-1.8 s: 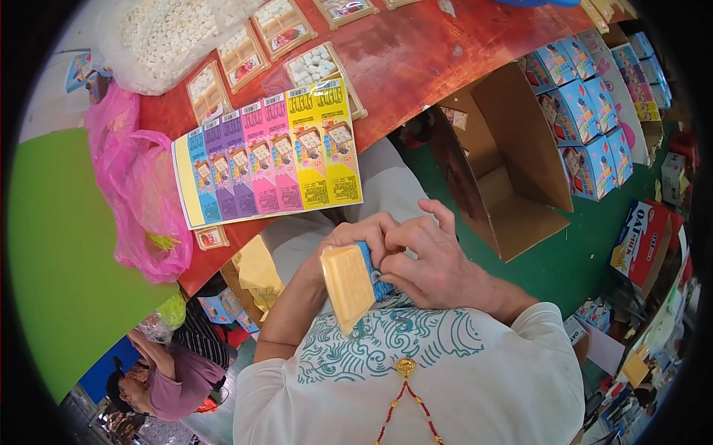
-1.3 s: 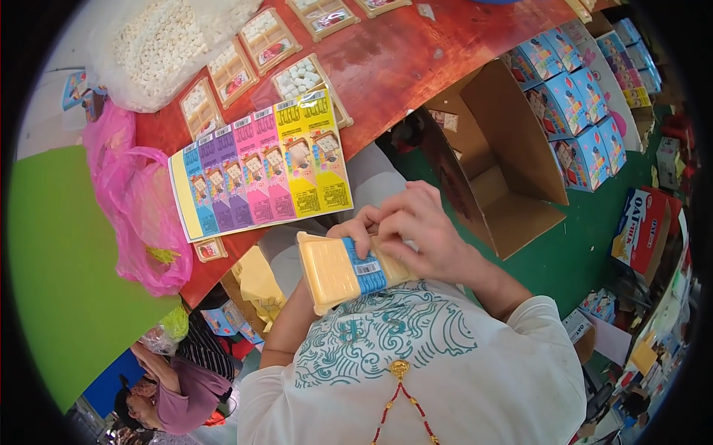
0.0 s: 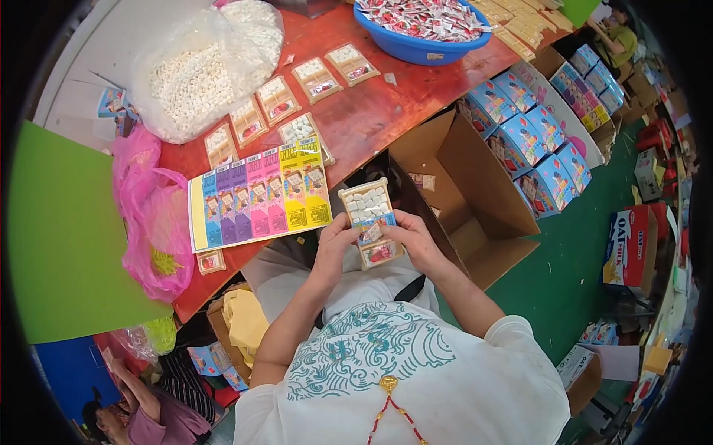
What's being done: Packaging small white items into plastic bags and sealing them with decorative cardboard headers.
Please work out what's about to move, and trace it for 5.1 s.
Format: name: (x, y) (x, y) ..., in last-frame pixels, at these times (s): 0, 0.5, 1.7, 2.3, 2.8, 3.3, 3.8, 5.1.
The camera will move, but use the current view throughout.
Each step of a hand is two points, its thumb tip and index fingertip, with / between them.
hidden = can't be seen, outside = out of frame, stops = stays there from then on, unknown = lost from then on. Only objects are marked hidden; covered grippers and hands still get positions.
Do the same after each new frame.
candy tray with blue label: (371, 224) (371, 226) (449, 189) (424, 191) hidden hidden hidden hidden
left hand: (356, 228)/(365, 217) (367, 233)/(373, 223) (358, 250)/(369, 236) (319, 259)/(326, 248) (304, 234)/(315, 224) (296, 231)/(306, 219) (296, 235)/(310, 228) (296, 240)/(309, 233)
right hand: (384, 229)/(372, 220) (377, 230)/(371, 223) (456, 197)/(455, 197) (429, 192)/(429, 186) (324, 233)/(303, 203) (319, 230)/(300, 215) (306, 230)/(298, 222) (296, 230)/(297, 226)

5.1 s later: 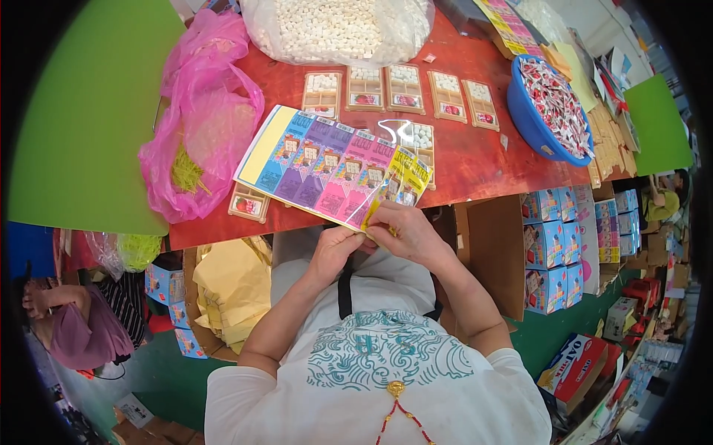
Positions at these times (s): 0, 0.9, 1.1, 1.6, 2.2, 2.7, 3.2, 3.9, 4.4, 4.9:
multicolored sticker sheet: (333, 169) (331, 163) (331, 163) (330, 164) (330, 160) (323, 162) (335, 143) (286, 53) (277, 54) (277, 54)
yellow label strip: (388, 187) (384, 185) (383, 184) (383, 186) (381, 183) (382, 196) (549, 152) (465, 164) (409, 202) (369, 189)
blue label strip: (285, 151) (284, 145) (283, 145) (284, 146) (283, 141) (273, 142) (279, 125) (243, 63) (232, 64) (232, 64)
left hand: (361, 236)/(374, 235) (350, 230)/(367, 234) (348, 230)/(364, 234) (348, 233)/(361, 238) (345, 228)/(359, 234) (332, 210)/(350, 202) (321, 177)/(332, 165) (305, 94)/(265, 71) (416, 197)/(428, 188) (372, 182)/(388, 176)
right hand: (374, 230)/(375, 226) (369, 226)/(370, 224) (365, 228)/(366, 224) (364, 228)/(362, 223) (366, 221)/(366, 218) (399, 195)/(394, 197) (567, 197)/(568, 174) (517, 196)/(509, 190) (466, 208)/(455, 201) (417, 158)/(423, 157)

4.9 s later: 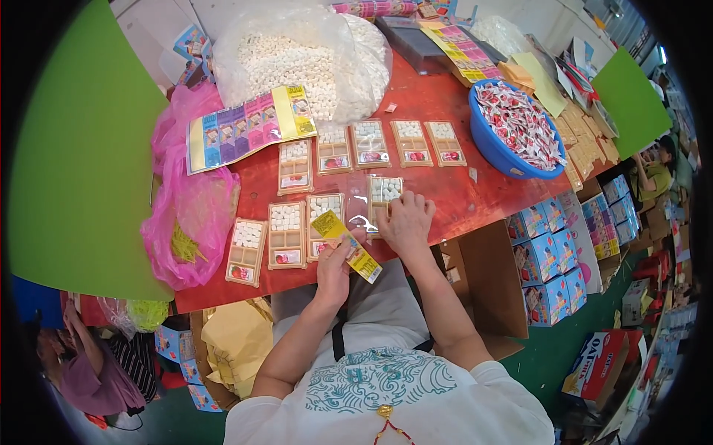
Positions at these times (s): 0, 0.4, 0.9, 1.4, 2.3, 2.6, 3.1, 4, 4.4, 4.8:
yellow label strip: (346, 246) (347, 244) (352, 237) (359, 243) (456, 202) (433, 202) (395, 191) (386, 212) (380, 210) (379, 210)
clear plastic lid: (358, 202) (355, 202) (382, 202) (382, 202) (381, 202) (381, 202) (388, 206) stops
left hand: (346, 240)/(361, 232) (346, 239)/(361, 232) (355, 233)/(368, 226) (359, 238)/(372, 233) (397, 239)/(387, 208) (393, 240)/(389, 213) (394, 243)/(394, 219) (391, 250)/(390, 225) stops
right hand: (388, 209)/(394, 207) (381, 207)/(387, 206) (408, 206)/(411, 209) (380, 225)/(378, 212) (466, 197)/(459, 196) (439, 190)/(435, 192) (392, 178)/(389, 182) (381, 201)/(381, 201) stops

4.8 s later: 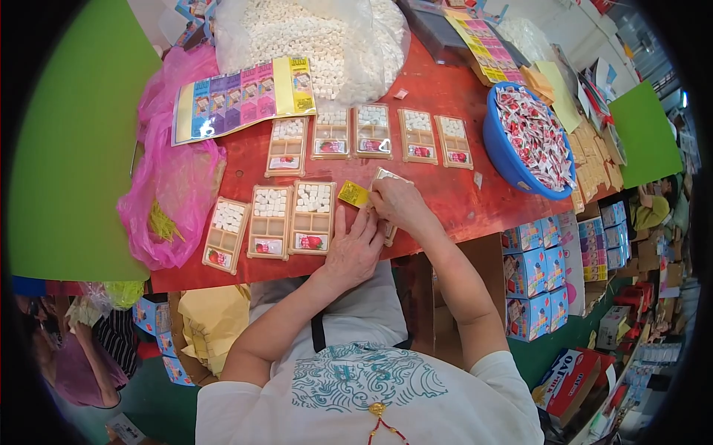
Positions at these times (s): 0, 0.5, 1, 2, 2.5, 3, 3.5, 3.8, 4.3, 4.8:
yellow label strip: (373, 205) (378, 209) (380, 208) (388, 215) (396, 229) (392, 245) (373, 241) (354, 252) (364, 255) (365, 300)
beige tray of white candies: (384, 206) (382, 205) (385, 205) (394, 211) (399, 216) (391, 234) (365, 227) (357, 236) (358, 237) (345, 295)
clear plastic lid: (384, 204) (382, 203) (385, 202) (394, 209) (399, 214) (392, 232) (366, 224) (356, 234) (358, 237) hidden
left hand: (377, 248)/(382, 223) (376, 248)/(380, 224) (377, 245)/(381, 224) (378, 251)/(386, 231) (380, 237)/(386, 215) (379, 239)/(383, 219) (354, 231)/(359, 212) (339, 240)/(349, 220) (338, 244)/(341, 219) (337, 275)/(338, 288)
right hand: (373, 192)/(379, 195) (406, 197)/(403, 180) (414, 196)/(416, 188) (409, 193)/(408, 185) (415, 208)/(418, 194) (406, 219)/(410, 201) (425, 229)/(407, 215) (382, 249)/(367, 236) (403, 266)/(402, 253) (374, 290)/(376, 285)

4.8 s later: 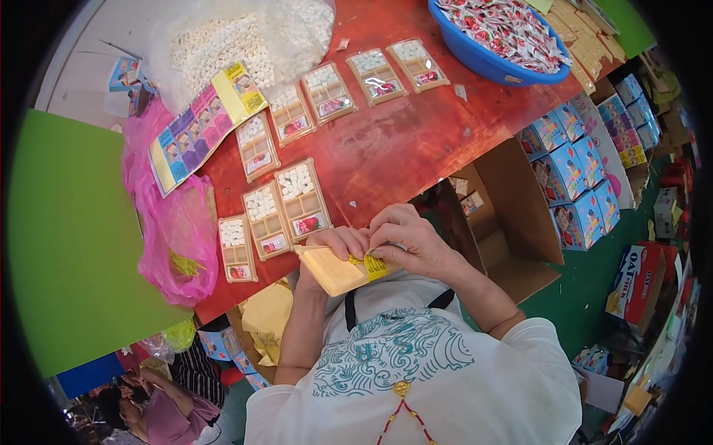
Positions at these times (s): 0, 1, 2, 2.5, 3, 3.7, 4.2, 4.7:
yellow label strip: (372, 266) (381, 275) (428, 244) (507, 227) hidden hidden hidden hidden
beige tray of white candies: (345, 268) (360, 278) (428, 232) (508, 226) hidden hidden hidden hidden
clear plastic lid: hidden hidden (428, 230) (508, 226) hidden hidden hidden hidden
beige tray of white candies: (303, 199) (303, 199) (303, 199) (298, 201) (336, 183) (355, 185) stops
left hand: (333, 251)/(341, 262) (353, 259)/(356, 272) (409, 248)/(414, 237) (353, 239)/(345, 215) (382, 222)/(365, 191) (216, 158)/(226, 153) (215, 158)/(222, 151) (198, 171)/(210, 162)
right hand: (379, 252)/(378, 246) (377, 250)/(364, 226) (428, 242)/(420, 230) (515, 225)/(510, 220) (505, 196)/(518, 183) (285, 172)/(271, 162) (240, 148)/(220, 133) (228, 136)/(211, 132)

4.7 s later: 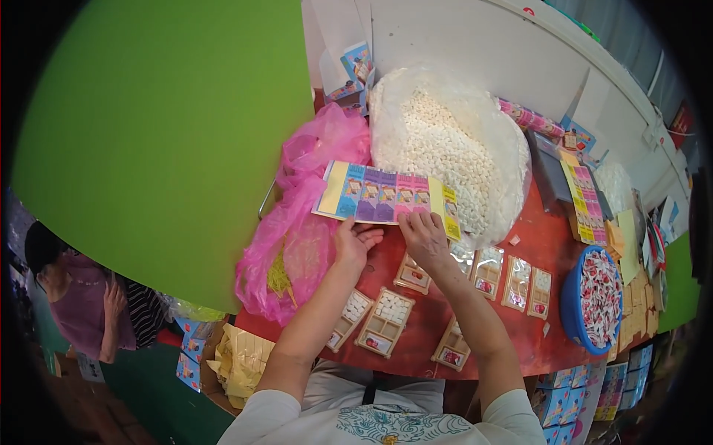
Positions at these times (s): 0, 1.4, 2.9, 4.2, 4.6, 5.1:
multicolored sticker sheet: (388, 197) (428, 296) (437, 294) (388, 164) stops
blue label strip: (351, 191) (399, 303) (408, 305) (526, 343) (464, 357) (444, 350)
left hand: (353, 217)/(363, 219) (384, 338)/(392, 327) (392, 343)/(399, 332) (352, 239)/(357, 229) (453, 353)/(467, 322) (426, 333)/(437, 321)
right hand: (411, 232)/(404, 216) (395, 343)/(395, 337) (403, 342)/(404, 339) (534, 335)/(530, 331) (472, 350)/(467, 344) (459, 353)/(463, 347)

